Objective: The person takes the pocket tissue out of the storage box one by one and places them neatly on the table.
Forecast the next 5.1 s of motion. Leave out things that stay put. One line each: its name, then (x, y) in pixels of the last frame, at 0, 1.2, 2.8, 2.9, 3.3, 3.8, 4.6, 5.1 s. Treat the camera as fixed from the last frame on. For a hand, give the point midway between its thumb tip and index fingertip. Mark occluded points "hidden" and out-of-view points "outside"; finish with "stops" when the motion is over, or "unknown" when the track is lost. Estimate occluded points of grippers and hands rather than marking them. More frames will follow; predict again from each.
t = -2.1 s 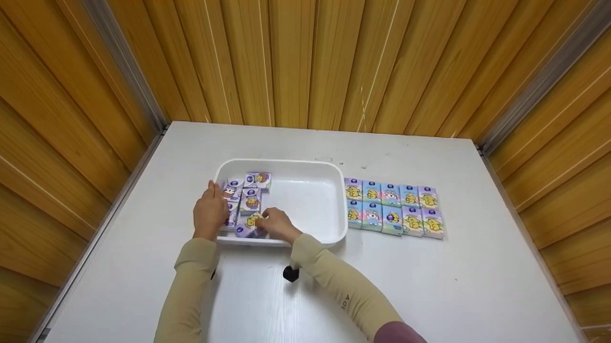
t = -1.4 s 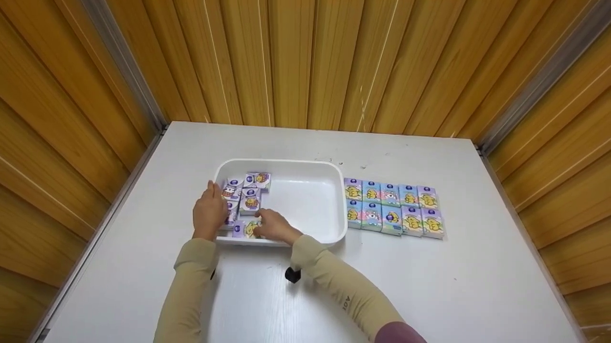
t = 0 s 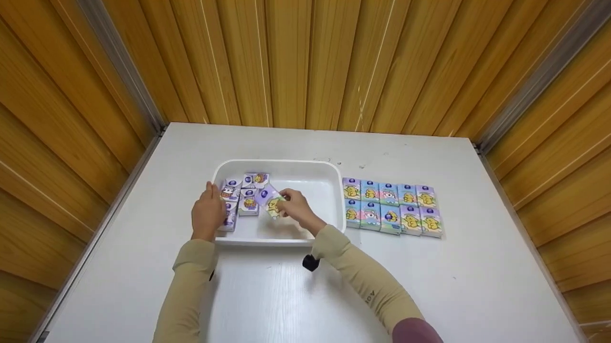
purple-green tissue pack with yellow cartoon: (272, 202) (429, 169) (444, 199) stops
right hand: (282, 205) (444, 173) (462, 206) unknown

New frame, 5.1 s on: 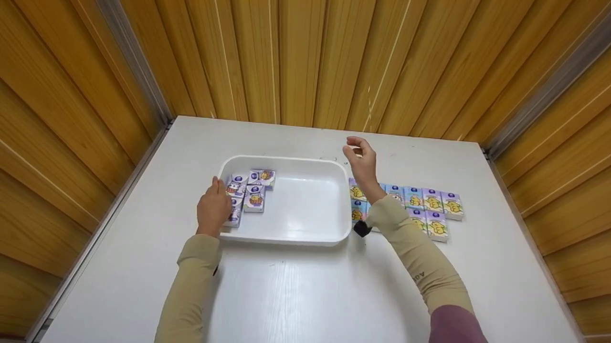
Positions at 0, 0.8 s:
right hand: (351, 146) (312, 153)

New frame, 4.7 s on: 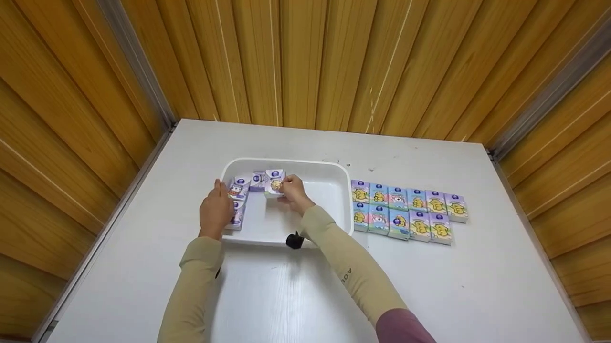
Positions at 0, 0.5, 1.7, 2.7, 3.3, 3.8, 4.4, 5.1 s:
purple-white tissue pack with orange cartoon: (275, 183) (293, 168) (395, 182) (470, 218) (463, 232) stops
right hand: (287, 190) (306, 173) (407, 182) (483, 221) (478, 235) (476, 236) (479, 217) (443, 186)

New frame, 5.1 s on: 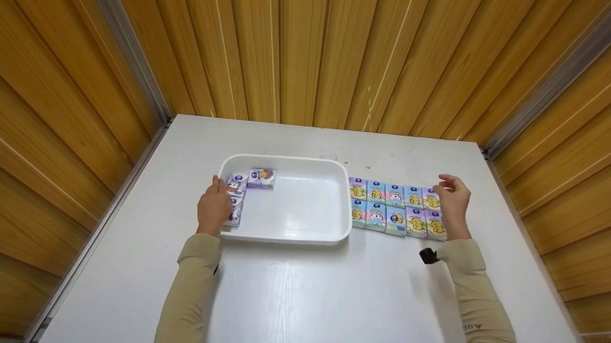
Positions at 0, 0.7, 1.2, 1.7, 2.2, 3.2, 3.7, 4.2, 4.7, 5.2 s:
purple-white tissue pack with orange cartoon: (262, 177) (262, 177) (262, 177) (262, 177) (262, 177) (262, 177) (262, 177) (262, 179) (264, 187) (258, 190)
right hand: (440, 183) (385, 164) (344, 158) (319, 161) (300, 173) (294, 179) (286, 181) (284, 180) (273, 190) (282, 184)

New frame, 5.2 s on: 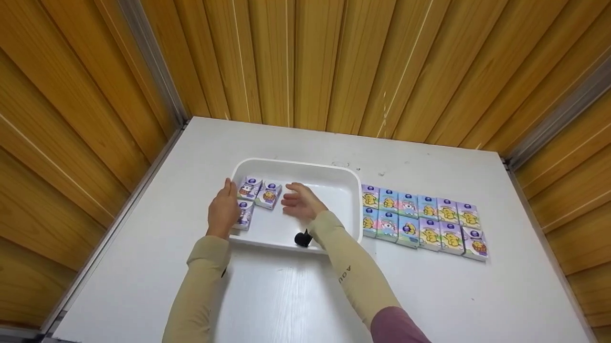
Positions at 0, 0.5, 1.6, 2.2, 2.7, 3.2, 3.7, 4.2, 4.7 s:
purple-white tissue pack with orange cartoon: (268, 194) (265, 194) (271, 196) (288, 188) (311, 188) (354, 196) (410, 206) (460, 220) (499, 231)
right hand: (292, 189) (283, 192) (279, 198) (300, 193) (323, 189) (365, 194) (419, 204) (473, 216) (515, 234)

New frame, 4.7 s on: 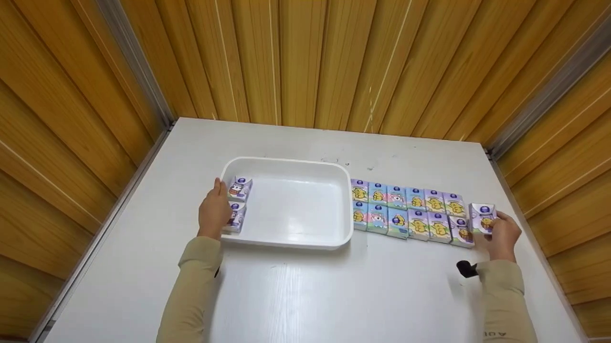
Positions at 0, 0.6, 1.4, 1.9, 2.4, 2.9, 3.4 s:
purple-white tissue pack with orange cartoon: (483, 218) (484, 217) (474, 206) stops
right hand: (499, 220) (498, 221) (484, 215) (472, 214) (480, 194) (458, 170) (409, 155)

